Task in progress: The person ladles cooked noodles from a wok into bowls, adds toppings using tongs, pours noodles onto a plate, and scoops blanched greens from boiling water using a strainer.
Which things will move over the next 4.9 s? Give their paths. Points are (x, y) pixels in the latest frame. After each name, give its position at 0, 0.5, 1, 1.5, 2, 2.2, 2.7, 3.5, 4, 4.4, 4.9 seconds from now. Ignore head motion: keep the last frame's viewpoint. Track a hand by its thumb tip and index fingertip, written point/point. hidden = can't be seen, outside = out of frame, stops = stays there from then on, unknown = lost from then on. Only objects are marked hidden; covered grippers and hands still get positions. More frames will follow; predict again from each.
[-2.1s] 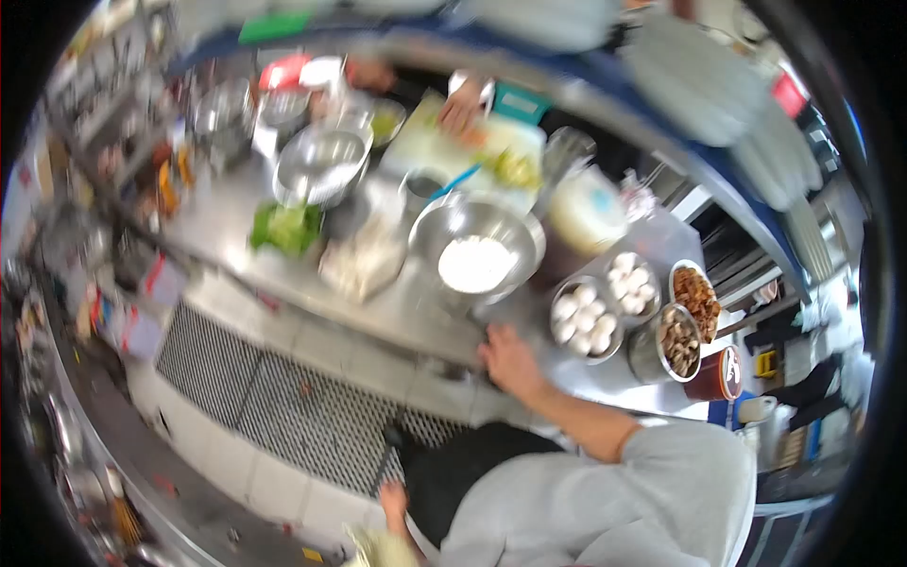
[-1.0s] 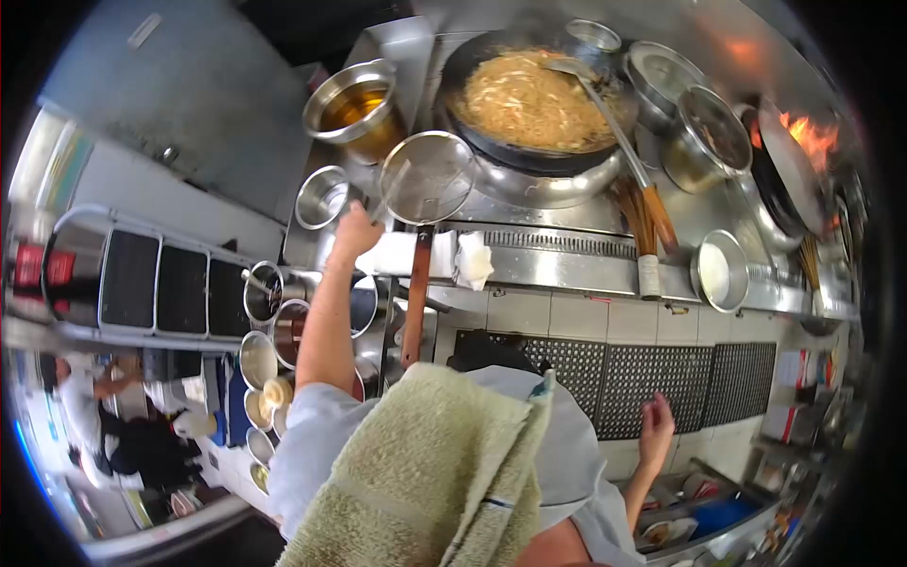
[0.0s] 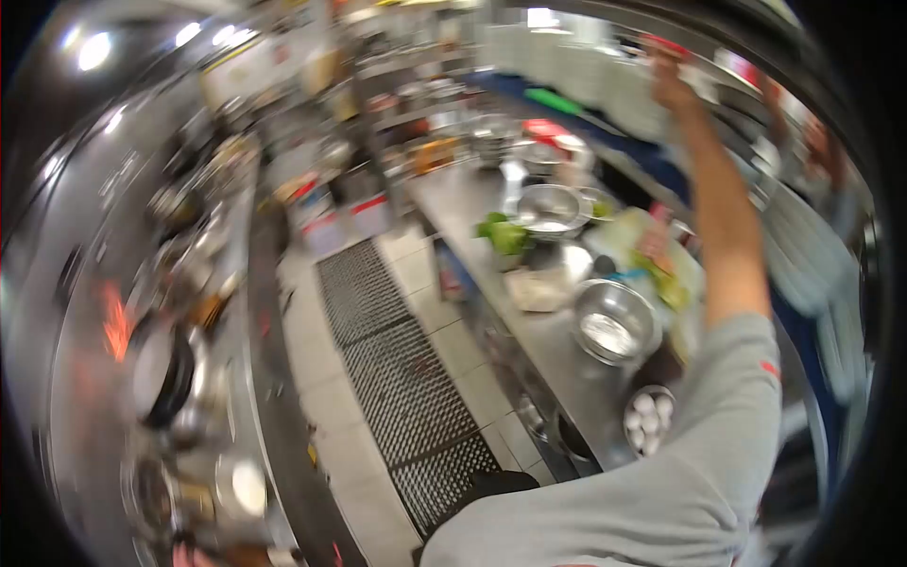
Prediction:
white square bowl: hidden hidden (311, 459) outside outside outside hidden hidden hidden hidden hidden
left hand: (208, 548)/(194, 545) (262, 547)/(249, 538) outside/(304, 540) outside unknown
right hand: (658, 85)/(661, 78) (657, 88)/(657, 84) (377, 440)/(366, 444) outside outside outside outside outside outside outside outside

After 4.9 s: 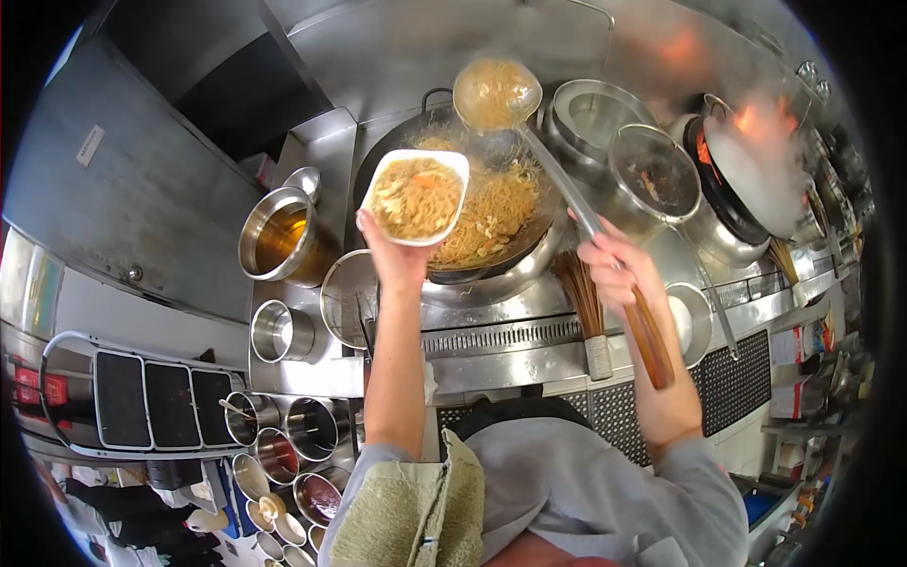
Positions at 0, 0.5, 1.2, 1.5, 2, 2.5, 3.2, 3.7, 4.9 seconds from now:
white square bowl: (415, 197) (502, 411) outside outside outside outside outside outside outside
steel ladle with wooden handle: (570, 196) (519, 267) (519, 267) (519, 267) (519, 267) hidden hidden hidden hidden
left hand: (359, 214)/(394, 187) (512, 388)/(538, 372) (691, 560)/(689, 565) outside outside outside outside outside outside
right hand: (597, 239)/(572, 213) (616, 444)/(630, 413) unknown

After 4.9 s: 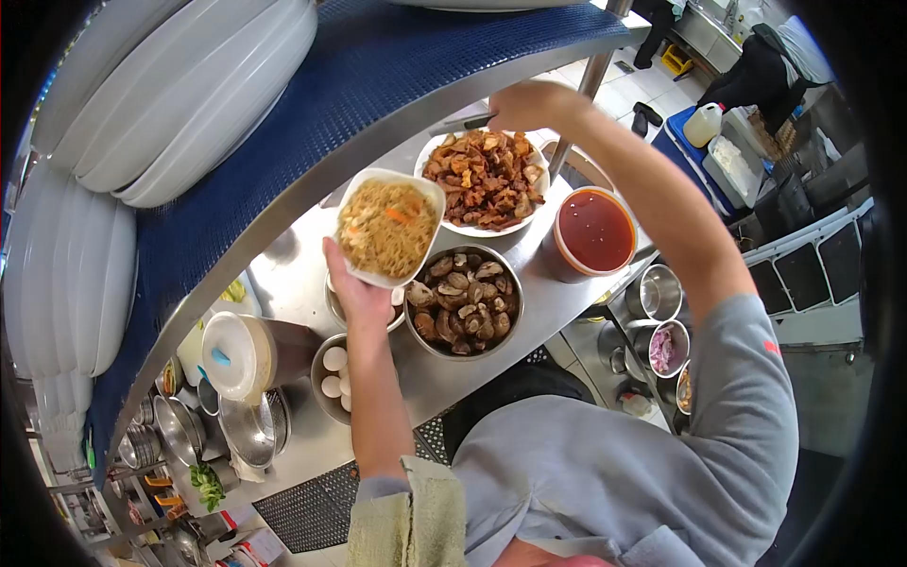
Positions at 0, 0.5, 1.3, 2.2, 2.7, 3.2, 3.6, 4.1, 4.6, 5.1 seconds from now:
white square bowl: (388, 227) (371, 237) (400, 209) (384, 240) (391, 238) (414, 226) (404, 229) (382, 245) (387, 249) (409, 230)
steel tongs with black grips: (472, 122) (475, 124) (518, 127) (551, 172) (551, 158) (486, 190) (483, 159) (533, 142) (537, 135) (495, 199)
pale fried meat pieces: hidden hidden hidden (536, 176) (527, 165) (431, 207) (434, 199) (410, 212) (415, 219) hidden
browned fried meat pieces: hidden hidden hidden hidden hidden hidden hidden hidden (501, 139) (408, 211)
left hand: (326, 241)/(360, 213) (314, 251)/(344, 223) (344, 217)/(374, 195) (322, 252)/(354, 225) (330, 250)/(359, 228) (350, 233)/(379, 209) (340, 238)/(368, 215) (320, 259)/(346, 233) (324, 262)/(352, 237) (347, 237)/(374, 213)
right hand: (500, 125)/(502, 119) (497, 127)/(509, 126) (544, 134)/(542, 122) (577, 174)/(576, 168) (586, 151)/(579, 145) (550, 187)/(520, 160) (534, 160)/(511, 133) (551, 155)/(553, 151) (572, 136)/(574, 128) (570, 203)/(552, 180)

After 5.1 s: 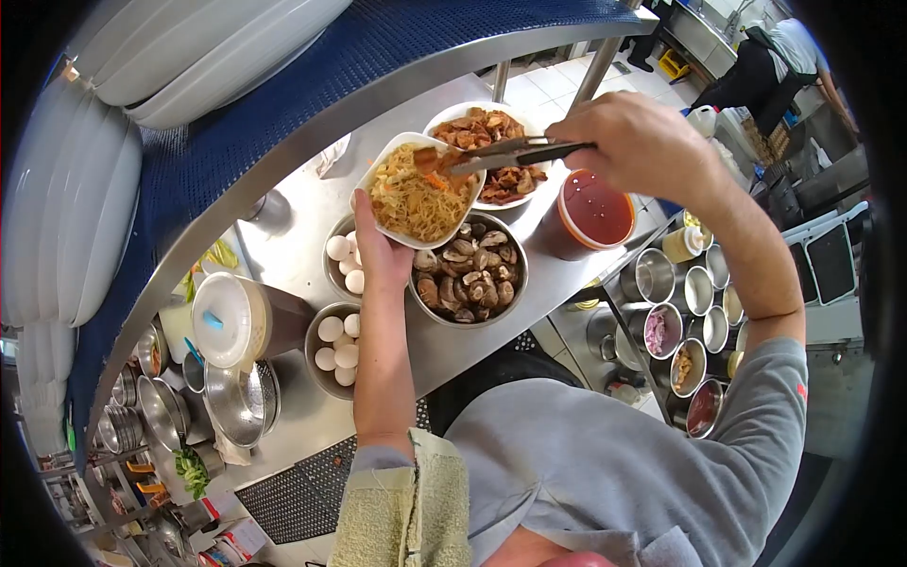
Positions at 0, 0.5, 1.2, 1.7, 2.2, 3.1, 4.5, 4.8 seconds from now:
white square bowl: (421, 190) (415, 192) (379, 231) (400, 210) (392, 214) (426, 205) (372, 252) (372, 257)
steel tongs with black grips: (517, 153) (507, 157) (533, 121) (533, 114) (531, 108) (485, 153) (528, 128) (536, 120)
pale fried meat pieces: hidden hidden (404, 194) (428, 177) (420, 181) hidden (401, 218) (401, 222)
browned fried meat pieces: (431, 160) (426, 168) (383, 217) (407, 200) (400, 204) (448, 199) (383, 246) (383, 250)
left hand: (359, 193)/(385, 174) (352, 199)/(382, 178) (316, 243)/(343, 214) (336, 221)/(364, 197) (329, 225)/(358, 200) (359, 201)/(390, 183) (306, 267)/(336, 236) unknown
right hand: (588, 161)/(571, 139) (584, 156)/(565, 135) (565, 121)/(564, 116) (556, 120)/(556, 114) (563, 108)/(559, 103) (559, 141)/(532, 119) (564, 130)/(563, 122) (571, 124)/(569, 112)

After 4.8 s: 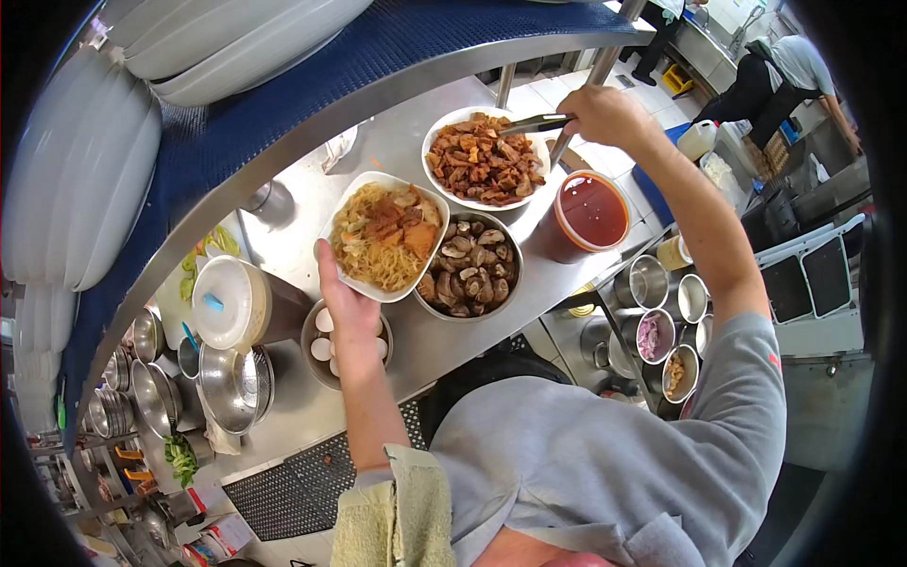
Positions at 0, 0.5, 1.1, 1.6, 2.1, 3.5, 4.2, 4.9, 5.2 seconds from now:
white square bowl: (375, 241) (363, 254) (370, 241) (369, 273) (319, 515) outside outside outside outside
steel tongs with black grips: (536, 123) (495, 127) (477, 141) (464, 164) (433, 356) outside outside stops
pale fried meat pieces: (403, 214) (403, 221) (426, 204) (440, 227) hidden hidden hidden hidden hidden
browned fried meat pieces: (384, 241) (385, 247) (406, 230) (416, 251) hidden hidden hidden hidden hidden
browned fried meat piece: hidden (462, 139) (403, 161) (396, 212) hidden hidden hidden hidden hidden
right hand: (569, 128)/(568, 118) (533, 124)/(529, 118) (538, 144)/(521, 127) (515, 162)/(491, 139) (477, 407)/(460, 375) outside outside stops

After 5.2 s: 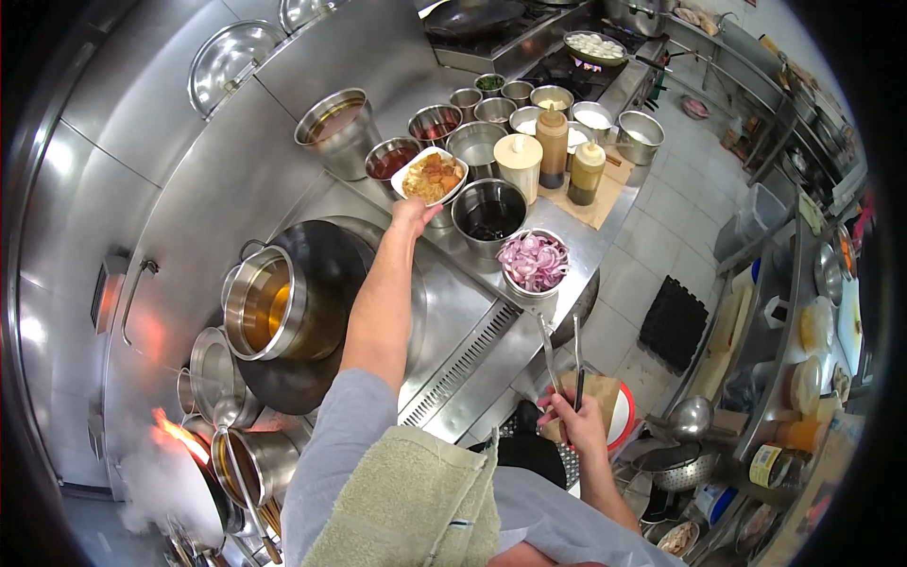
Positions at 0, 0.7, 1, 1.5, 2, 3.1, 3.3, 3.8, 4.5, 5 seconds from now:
white square bowl: (429, 177) (263, 446) hidden hidden hidden hidden hidden hidden hidden hidden
steel tongs with black grips: (564, 369) (344, 469) outside outside outside outside outside outside outside outside
small steel pot: outside outside outside outside outside (181, 538) (159, 529) outside outside hidden
bunch of bok choy: outside outside outside outside outside (199, 518) stops
left hand: (424, 205)/(424, 192) (379, 553)/(357, 506) outside outside outside (193, 539)/(176, 524) (163, 520)/(152, 511) outside outside outside
right hand: (556, 396)/(549, 392) (377, 508)/(361, 482) outside outside outside outside outside outside outside outside

